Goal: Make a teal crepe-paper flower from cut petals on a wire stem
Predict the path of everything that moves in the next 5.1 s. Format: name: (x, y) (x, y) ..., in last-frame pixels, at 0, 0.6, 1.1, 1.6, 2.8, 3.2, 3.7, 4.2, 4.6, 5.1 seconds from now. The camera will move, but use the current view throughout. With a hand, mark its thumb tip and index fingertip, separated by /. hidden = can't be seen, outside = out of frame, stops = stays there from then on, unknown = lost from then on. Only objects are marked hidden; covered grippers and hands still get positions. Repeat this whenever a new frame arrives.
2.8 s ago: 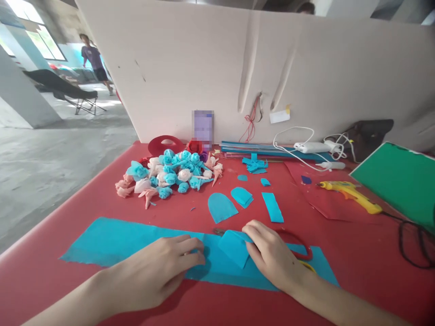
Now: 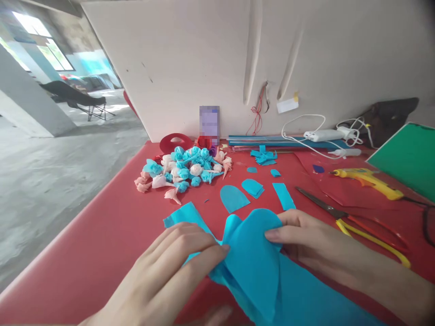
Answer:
long teal crepe-paper strip: (235, 272) (234, 246) (227, 274) (308, 242) (288, 214) (282, 214) (279, 229) (276, 245) (269, 236) (295, 260)
stack of large teal petals: (257, 254) (257, 242) (247, 265) (284, 225) (319, 207) (310, 211) (297, 214) (307, 210) (277, 229) (281, 258)
left hand: (223, 290)/(234, 261) (213, 251)/(228, 241) (213, 261)/(219, 281) (257, 240)/(270, 260) (246, 218)/(264, 223) (259, 220)/(294, 243) (261, 226)/(288, 207) (239, 214)/(294, 202) (222, 191)/(267, 180) unknown
right hand: (263, 234)/(264, 241) (259, 230)/(267, 232) (257, 249)/(257, 253) (286, 210)/(284, 215) (321, 195)/(323, 206) (307, 200)/(318, 209) (303, 199)/(301, 210) (318, 197)/(314, 211) (292, 226)/(280, 235) (288, 241)/(287, 258)

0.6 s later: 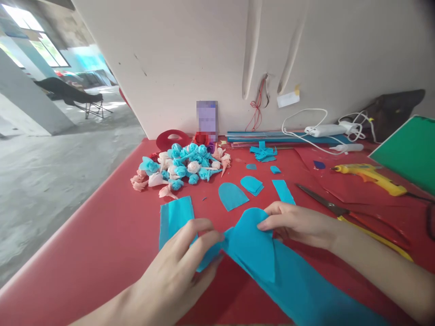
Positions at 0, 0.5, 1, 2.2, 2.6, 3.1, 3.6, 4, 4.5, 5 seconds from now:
long teal crepe-paper strip: (231, 246) (223, 277) (308, 243) (288, 213) (281, 214) (278, 230) (274, 249) (267, 239) (295, 261) (240, 230)
stack of large teal petals: (255, 243) (245, 267) (284, 225) (321, 206) (311, 210) (297, 214) (309, 210) (276, 230) (280, 260) (288, 245)
left hand: (209, 252)/(225, 242) (209, 262)/(214, 284) (255, 241)/(268, 263) (244, 218)/(262, 223) (257, 220)/(294, 245) (259, 226)/(287, 207) (234, 216)/(295, 202) (216, 191)/(265, 178) unknown
right hand: (257, 229)/(266, 231) (255, 251)/(255, 254) (286, 210)/(283, 214) (323, 194)/(325, 205) (309, 199)/(319, 208) (303, 198)/(302, 209) (320, 196)/(316, 211) (292, 226)/(279, 237) (287, 242)/(286, 260) (287, 230)/(307, 228)

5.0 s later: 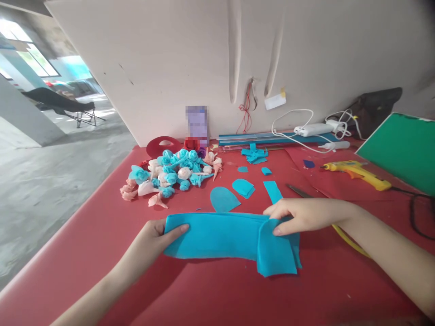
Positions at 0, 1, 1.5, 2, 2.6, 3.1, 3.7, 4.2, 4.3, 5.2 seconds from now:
long teal crepe-paper strip: (228, 237) (218, 244) (217, 242) (256, 279) (252, 280) (252, 280) (250, 287) stops
stack of large teal petals: (275, 249) (237, 276) (234, 271) (234, 229) (224, 201) (223, 203) (223, 217) (220, 208) (215, 216) (195, 234)
single large teal petal: (224, 199) (224, 199) (224, 199) (224, 199) (224, 199) (228, 210) (234, 226) (221, 226) (226, 226) (228, 218)
left hand: (192, 225)/(182, 244) (165, 240)/(165, 252) (199, 263)/(206, 227) (205, 274)/(203, 225) (192, 252)/(209, 237) (191, 252)/(197, 232) (185, 269)/(186, 263) (190, 255)/(197, 230) (189, 246)/(193, 220) (190, 233)/(193, 238)
right hand: (274, 234)/(293, 231) (240, 260)/(238, 270) (235, 252)/(233, 259) (240, 216)/(256, 227) (221, 196)/(229, 194) (221, 199)/(226, 198) (219, 211)/(230, 211) (220, 202)/(227, 208) (215, 206)/(220, 213) (218, 210)/(222, 205)

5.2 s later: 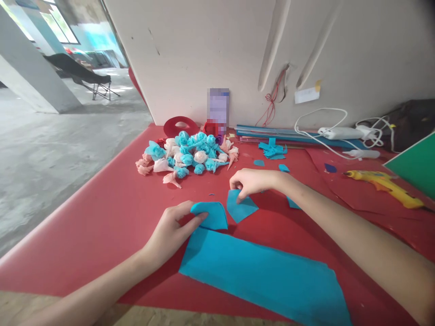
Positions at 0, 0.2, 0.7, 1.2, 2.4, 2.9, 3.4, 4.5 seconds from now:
long teal crepe-paper strip: (265, 274) (265, 274) (265, 274) (265, 274) (265, 274) (265, 278) (250, 245) (259, 243)
stack of large teal petals: (211, 216) (211, 216) (210, 218) (212, 219) (217, 217) (228, 206) (218, 213) (221, 210)
single large teal petal: (241, 206) (226, 177) (239, 194) (215, 201) (220, 207) hidden hidden hidden
left hand: (206, 214)/(207, 219) (206, 214)/(206, 221) (205, 214)/(207, 221) (206, 216)/(213, 219) (213, 221)/(213, 221) (196, 246)/(198, 243) (207, 232)/(205, 229) (209, 228)/(217, 218)
right hand: (232, 197)/(236, 193) (228, 176)/(230, 175) (244, 189)/(241, 188) (215, 207)/(213, 206) (221, 212)/(218, 207) (235, 194)/(235, 195) (221, 208)/(223, 208) (261, 187)/(255, 180)

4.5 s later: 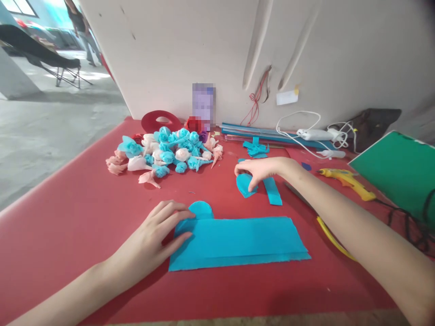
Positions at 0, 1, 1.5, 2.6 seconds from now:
stack of medium teal petals: (245, 185) (241, 196) stops
left hand: (188, 231)/(197, 219) (221, 214)/(220, 202) (228, 200)/(227, 205) (224, 225)/(222, 213)
right hand: (244, 185)/(238, 179) (232, 204)/(227, 183) (239, 200)/(238, 198) (237, 193)/(238, 193)

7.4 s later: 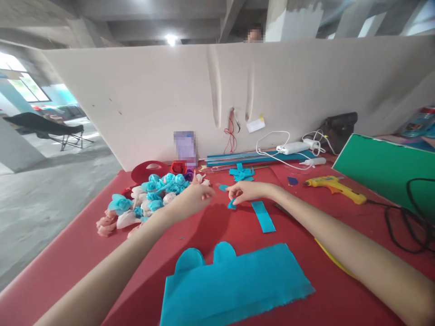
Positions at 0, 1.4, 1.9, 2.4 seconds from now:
stack of small teal petals: (232, 205) (246, 203) (243, 222) (234, 219)
single small teal petal: (223, 187) (227, 201) (230, 211) (229, 209)
right hand: (230, 203)/(228, 202) (247, 200)/(250, 200) (245, 221)/(247, 219) (239, 220)/(239, 219)

